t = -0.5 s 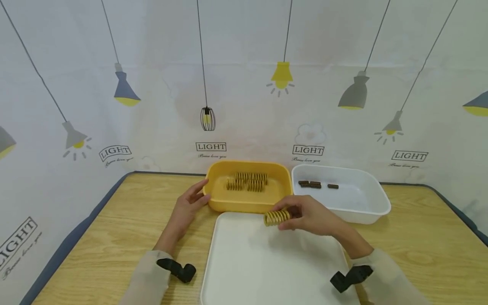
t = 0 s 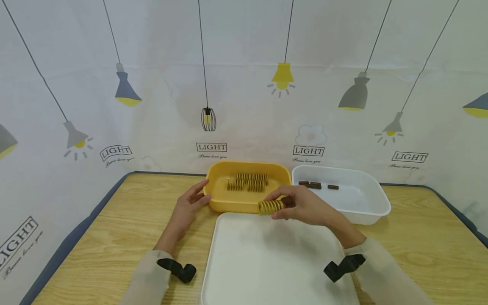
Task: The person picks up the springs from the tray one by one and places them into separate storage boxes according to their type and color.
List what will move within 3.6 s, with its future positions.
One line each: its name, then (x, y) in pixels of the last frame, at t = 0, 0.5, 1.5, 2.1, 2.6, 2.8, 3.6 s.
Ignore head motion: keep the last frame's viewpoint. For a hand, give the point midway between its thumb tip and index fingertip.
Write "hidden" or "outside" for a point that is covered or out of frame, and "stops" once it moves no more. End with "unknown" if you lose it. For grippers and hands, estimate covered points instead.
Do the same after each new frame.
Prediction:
large yellow coil spring: (271, 206) (261, 195) (252, 187) (252, 191) stops
right hand: (268, 207) (259, 197) (249, 187) (248, 189) (249, 192) (249, 194) (250, 189)

